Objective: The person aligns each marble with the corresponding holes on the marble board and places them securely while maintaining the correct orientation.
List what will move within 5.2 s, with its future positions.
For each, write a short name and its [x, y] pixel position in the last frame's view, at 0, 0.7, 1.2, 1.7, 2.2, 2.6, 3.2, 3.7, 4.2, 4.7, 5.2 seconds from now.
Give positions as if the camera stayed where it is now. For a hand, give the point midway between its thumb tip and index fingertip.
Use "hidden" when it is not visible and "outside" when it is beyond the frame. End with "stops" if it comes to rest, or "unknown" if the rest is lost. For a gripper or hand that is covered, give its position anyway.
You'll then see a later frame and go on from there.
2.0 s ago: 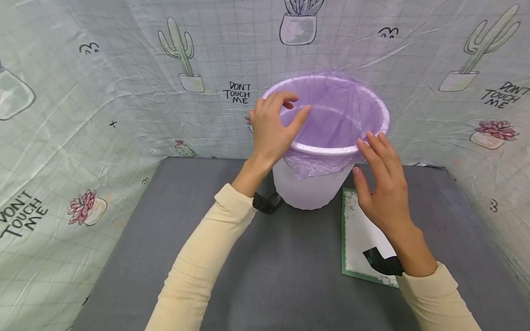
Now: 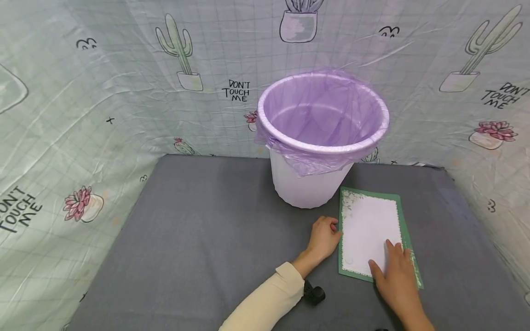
white paper with green floral border: [371, 234] [366, 241] [362, 250] [362, 250] [370, 248] [359, 246] [324, 265] [309, 245] [312, 252] [310, 248] [309, 245]
left hand: [339, 227] [337, 222] [333, 218] [337, 218] [336, 207] [316, 217] [287, 236] [289, 238] [305, 251] [318, 257] [309, 250]
right hand: [379, 252] [375, 261] [372, 271] [371, 276] [398, 274] [407, 277] [376, 265] [349, 249] [350, 247] [343, 237] [345, 227]

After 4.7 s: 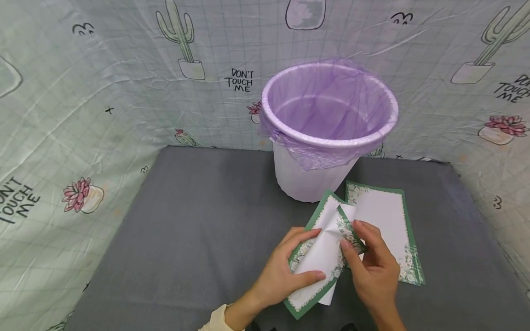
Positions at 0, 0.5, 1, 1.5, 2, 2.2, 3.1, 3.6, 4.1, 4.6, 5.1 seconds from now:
white paper with green floral border: [322, 255] [321, 251] [319, 248] [315, 250] [313, 257] [313, 255] [318, 247] [313, 243] [305, 247] [312, 249] [328, 262]
left hand: [322, 254] [313, 247] [306, 248] [302, 242] [304, 242] [296, 239] [301, 228] [298, 225] [297, 229] [298, 239] [306, 272]
right hand: [348, 234] [350, 224] [347, 229] [339, 233] [338, 234] [349, 231] [349, 239] [344, 245] [338, 259] [339, 253] [338, 245]

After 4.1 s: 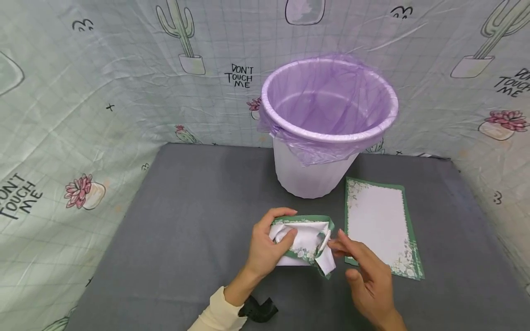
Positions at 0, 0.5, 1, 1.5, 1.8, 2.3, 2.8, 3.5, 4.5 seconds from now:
white paper with green floral border: [305, 241] [312, 243] [328, 256] [330, 246] [331, 247] [325, 253] [319, 259] [312, 256] [311, 249]
left hand: [297, 224] [298, 234] [306, 265] [325, 257] [328, 259] [313, 267] [315, 268] [312, 265] [304, 259]
right hand: [338, 253] [339, 247] [338, 239] [341, 240] [336, 241] [335, 249] [329, 258] [318, 266] [318, 256]

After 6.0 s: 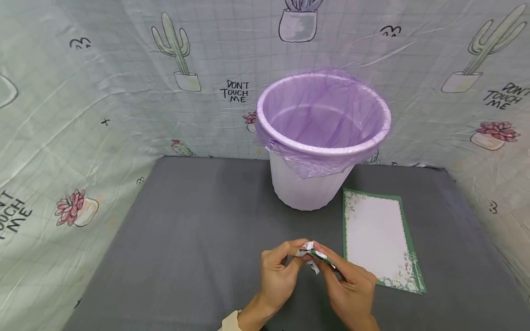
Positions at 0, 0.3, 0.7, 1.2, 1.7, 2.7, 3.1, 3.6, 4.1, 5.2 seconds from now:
white paper with green floral border: [312, 256] [309, 250] [305, 253] [312, 260] [310, 260] [306, 278] [312, 277] [314, 287] [310, 274] [312, 266]
left hand: [308, 257] [300, 245] [299, 250] [309, 261] [309, 266] [305, 282] [307, 279] [307, 297] [306, 279] [304, 267]
right hand: [316, 253] [313, 249] [310, 263] [321, 267] [322, 261] [313, 290] [314, 283] [318, 292] [316, 287] [315, 275]

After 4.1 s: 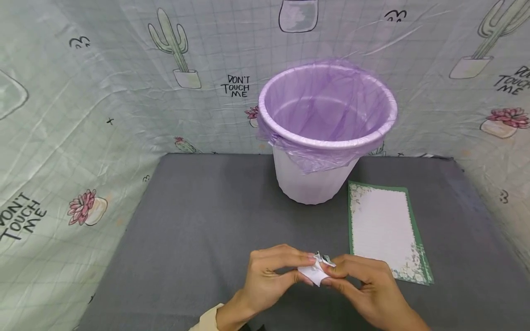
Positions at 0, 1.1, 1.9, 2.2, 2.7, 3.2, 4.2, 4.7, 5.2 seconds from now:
white paper with green floral border: [316, 269] [317, 262] [315, 254] [314, 250] [317, 246] [319, 252] [320, 251] [324, 258] [323, 262]
left hand: [312, 275] [310, 263] [313, 252] [313, 247] [317, 245] [322, 250] [320, 259] [324, 263] [314, 268]
right hand: [322, 283] [320, 270] [317, 257] [314, 255] [319, 250] [324, 257] [325, 243] [326, 255] [324, 266]

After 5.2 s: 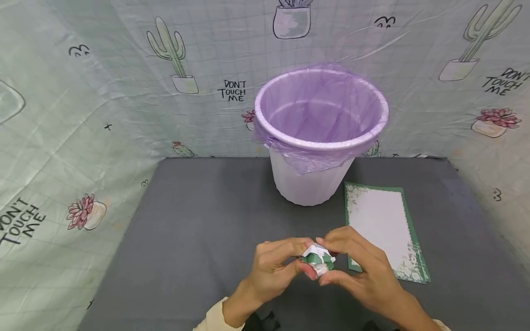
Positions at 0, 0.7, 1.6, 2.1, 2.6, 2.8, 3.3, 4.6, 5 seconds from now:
white paper with green floral border: [318, 260] [320, 263] [308, 256] [314, 270] [316, 281] [315, 285] [311, 285] [310, 244] [312, 245]
left hand: [310, 266] [318, 273] [321, 259] [324, 279] [331, 285] [332, 290] [331, 294] [308, 253] [311, 257]
right hand: [318, 264] [314, 264] [311, 260] [313, 263] [313, 253] [301, 261] [303, 280] [321, 246] [320, 254]

